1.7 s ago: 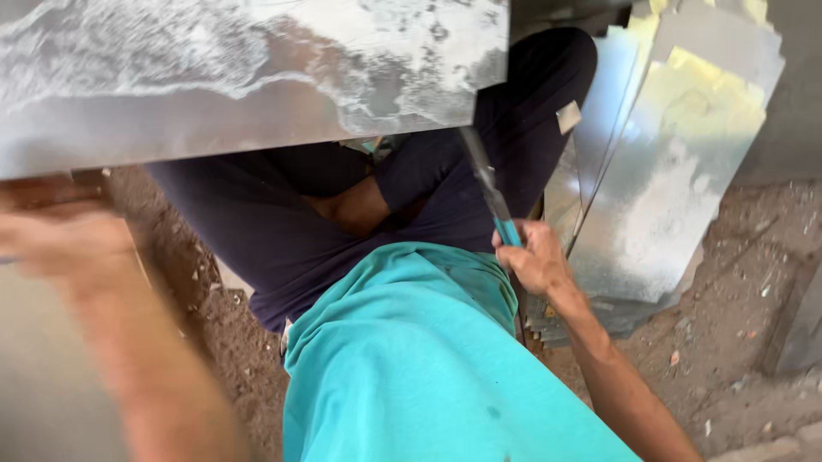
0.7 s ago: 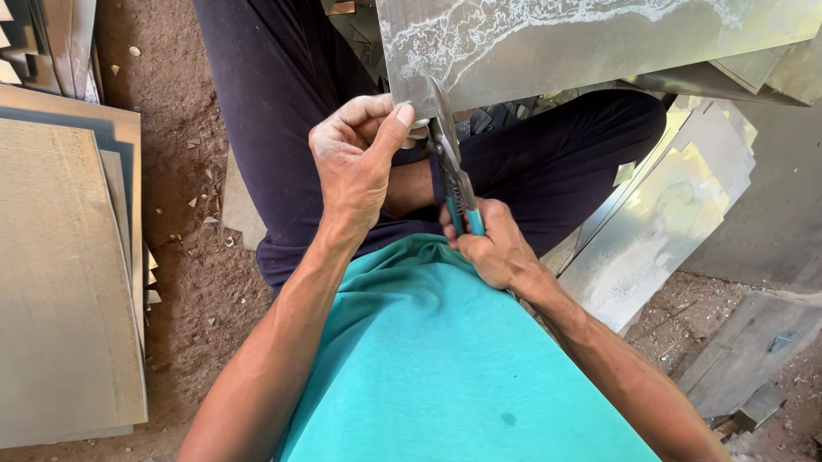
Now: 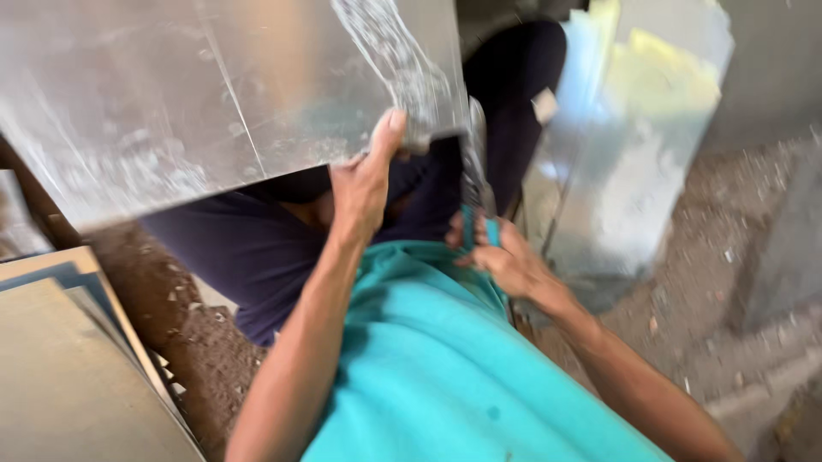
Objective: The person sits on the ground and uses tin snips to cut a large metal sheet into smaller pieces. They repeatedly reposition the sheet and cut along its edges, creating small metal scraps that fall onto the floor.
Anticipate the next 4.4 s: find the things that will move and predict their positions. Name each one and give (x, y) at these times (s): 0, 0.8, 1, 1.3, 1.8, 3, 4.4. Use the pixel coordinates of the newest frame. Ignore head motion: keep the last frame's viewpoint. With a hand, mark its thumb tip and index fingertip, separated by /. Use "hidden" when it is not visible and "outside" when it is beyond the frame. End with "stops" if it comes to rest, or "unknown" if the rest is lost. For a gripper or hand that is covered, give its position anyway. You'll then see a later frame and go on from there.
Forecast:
teal-handled tin snips: (477, 190) (489, 182) (483, 183) (477, 188) (407, 222) (475, 200) (474, 217)
white-stained shiny metal sheet: (231, 90) (274, 101) (235, 92) (247, 87) (378, 84) (219, 97) (111, 71)
left hand: (390, 128)/(396, 134) (426, 114)/(419, 105) (427, 103)/(403, 95) (309, 142)/(325, 138) (300, 175)/(303, 168) (346, 130)/(367, 158) (415, 139)/(399, 135)
right hand: (483, 258)/(456, 227) (508, 224)/(505, 222) (503, 226)/(503, 222) (499, 236)/(496, 232) (441, 284)/(414, 260) (488, 265)/(467, 243) (484, 264)/(475, 257)

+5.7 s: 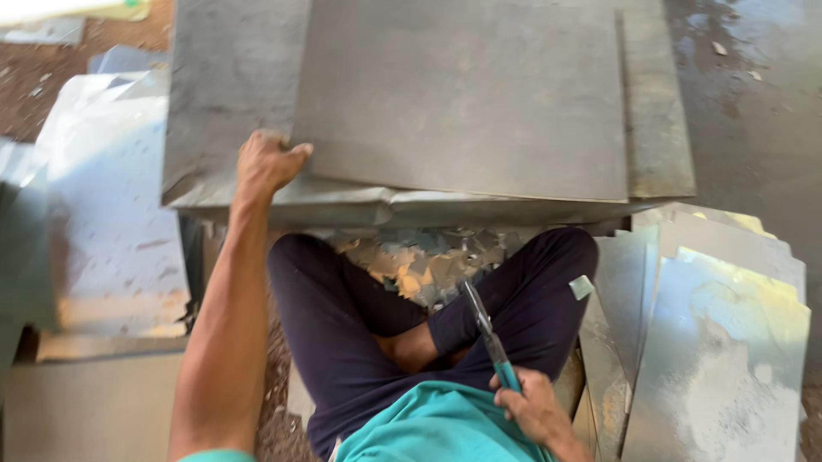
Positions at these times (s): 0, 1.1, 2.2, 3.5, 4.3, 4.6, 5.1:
teal-handled tin snips: (493, 346) (456, 326) (443, 309) (517, 298) (472, 326) (436, 317) (432, 309)
plain grey metal sheet: (462, 92) (478, 170) (464, 204) (352, 221) (423, 211) (444, 216) (446, 216)
left hand: (307, 149)/(287, 148) (379, 258)/(382, 251) (359, 203)/(365, 236) (475, 226)/(469, 238) (351, 271)/(358, 279) (376, 278)/(374, 273) (379, 283)/(377, 279)
right hand: (504, 396)/(497, 392) (466, 382)/(449, 357) (458, 361)/(457, 362) (527, 348)/(527, 342) (488, 385)/(475, 372) (451, 381)/(434, 352) (452, 367)/(447, 364)

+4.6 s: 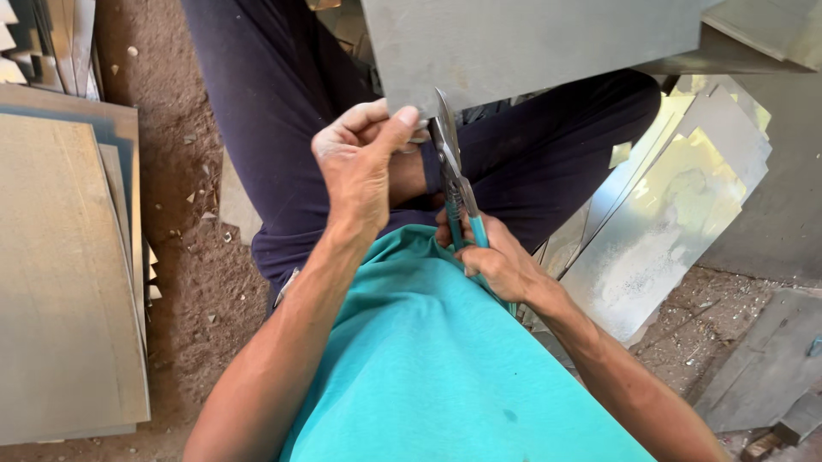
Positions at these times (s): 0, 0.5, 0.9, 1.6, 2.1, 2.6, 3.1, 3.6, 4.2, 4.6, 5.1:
teal-handled tin snips: (459, 186) (456, 175) (487, 196) (537, 186) (546, 180) (525, 202) (475, 205) (438, 171) (463, 181) (547, 215) (546, 200)
plain grey metal sheet: (533, 45) (531, 46) (530, 60) (368, 52) (367, 22) (355, 13) (514, 40) (534, 43) (521, 49) (425, 31) (425, 44)
left hand: (405, 116)/(398, 107) (408, 126)/(401, 119) (407, 27)/(415, 80) (535, 119)/(528, 116) (529, 79)/(513, 85) (398, 93)/(400, 89) (361, 89)/(375, 94) (383, 106)/(388, 97) (380, 5)/(380, 69) (542, 129)/(533, 131) (550, 135)/(542, 136)
right hand: (468, 264)/(441, 225) (470, 248)/(460, 242) (510, 262)/(486, 246) (518, 248)/(504, 216) (550, 227)/(551, 226) (526, 253)/(522, 249) (482, 268)/(470, 251) (454, 247)/(427, 214) (486, 251)/(471, 241) (524, 271)/(508, 238) (527, 261)/(513, 233)

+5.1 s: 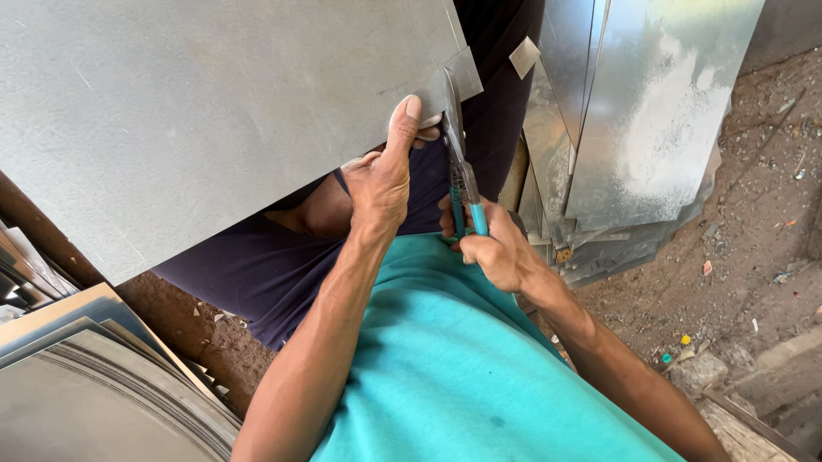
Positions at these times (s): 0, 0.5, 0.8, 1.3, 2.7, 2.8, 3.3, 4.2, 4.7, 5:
teal-handled tin snips: (461, 167) (455, 152) (462, 160) (398, 223) (477, 184) (454, 168) (452, 162) (439, 195) (466, 197) (444, 190)
plain grey metal sheet: (225, 109) (169, 98) (165, 108) (307, 72) (207, 118) (201, 123) (203, 130) outside hidden hidden
left hand: (414, 111)/(418, 106) (381, 90)/(369, 96) (307, 142)/(297, 126) (248, 191)/(249, 187) (389, 101)/(396, 96) (405, 97)/(405, 89) (409, 102)/(406, 95) (161, 176)/(124, 155) unknown
right hand: (468, 245)/(447, 216) (490, 218)/(489, 206) (478, 228)/(477, 222) (436, 284)/(410, 257) (474, 254)/(451, 219) (459, 244)/(436, 208) (451, 233)/(443, 224) (466, 246)/(463, 238) (481, 247)/(475, 242) (461, 240)/(455, 236)

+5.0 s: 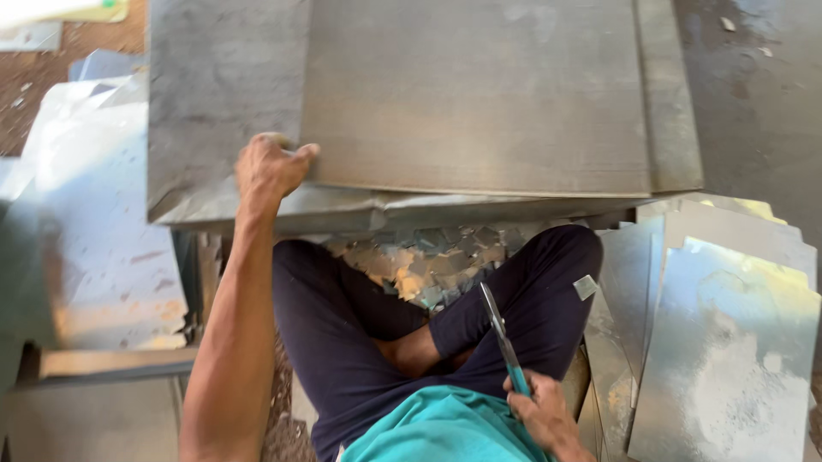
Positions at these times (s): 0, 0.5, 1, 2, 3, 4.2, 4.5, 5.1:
teal-handled tin snips: (506, 346) (461, 344) (426, 316) (516, 321) (507, 305) (427, 322) (436, 321) (512, 331)
plain grey metal sheet: (475, 92) (493, 169) (500, 192) (351, 225) (350, 235) (470, 213) (478, 216) (360, 220)
left hand: (317, 147)/(293, 141) (370, 269)/(366, 257) (373, 270)/(376, 268) (445, 261)/(451, 278) (466, 238)/(463, 259) (377, 282)/(377, 282) (382, 285)/(382, 285) (435, 250)/(443, 268)
right hand: (513, 394)/(508, 391) (480, 398)/(470, 386) (437, 373)/(418, 349) (505, 380)/(491, 351) (524, 354)/(523, 348) (441, 380)/(428, 357) (451, 372)/(446, 365) (504, 379)/(493, 356)

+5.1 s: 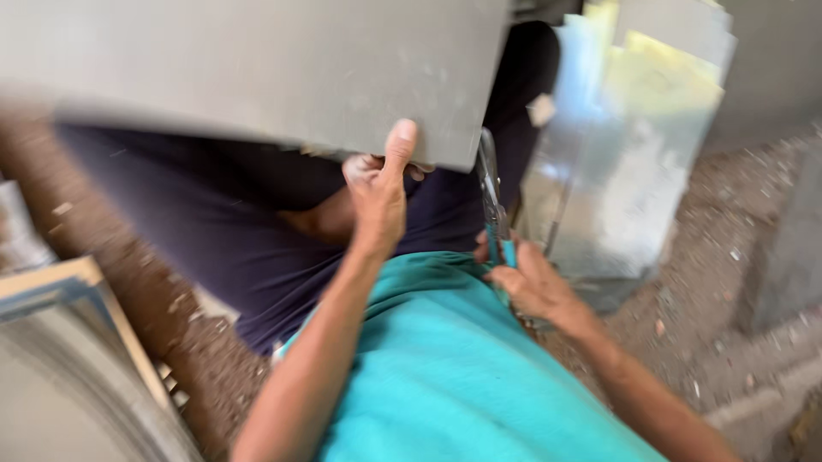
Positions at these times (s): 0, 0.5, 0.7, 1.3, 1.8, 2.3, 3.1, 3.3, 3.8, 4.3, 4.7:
teal-handled tin snips: (496, 216) (500, 183) (497, 183) (533, 186) (494, 182) (430, 212) (393, 205) (402, 205) (518, 215) (510, 191) (508, 177)
plain grey metal sheet: (263, 67) (292, 100) (288, 106) (259, 75) (207, 97) (383, 56) (402, 62) (402, 74) (334, 93) (344, 92) (303, 78)
left hand: (408, 124)/(416, 148) (478, 124)/(473, 122) (477, 125)/(471, 124) (505, 92)/(491, 101) (364, 161)/(364, 163) (292, 165)/(300, 161) (309, 192)/(306, 185) (260, 135)/(278, 168) (482, 138)/(478, 139) (496, 133)/(489, 131) (483, 95)/(466, 111)
right hand: (490, 272)/(471, 244) (493, 250)/(477, 217) (492, 245)/(480, 235) (521, 238)/(516, 232) (503, 240)/(497, 236) (462, 274)/(441, 258) (424, 264)/(420, 262) (427, 257)/(428, 255) (512, 277)/(489, 245) (508, 255)/(492, 237) (525, 238)/(525, 222)

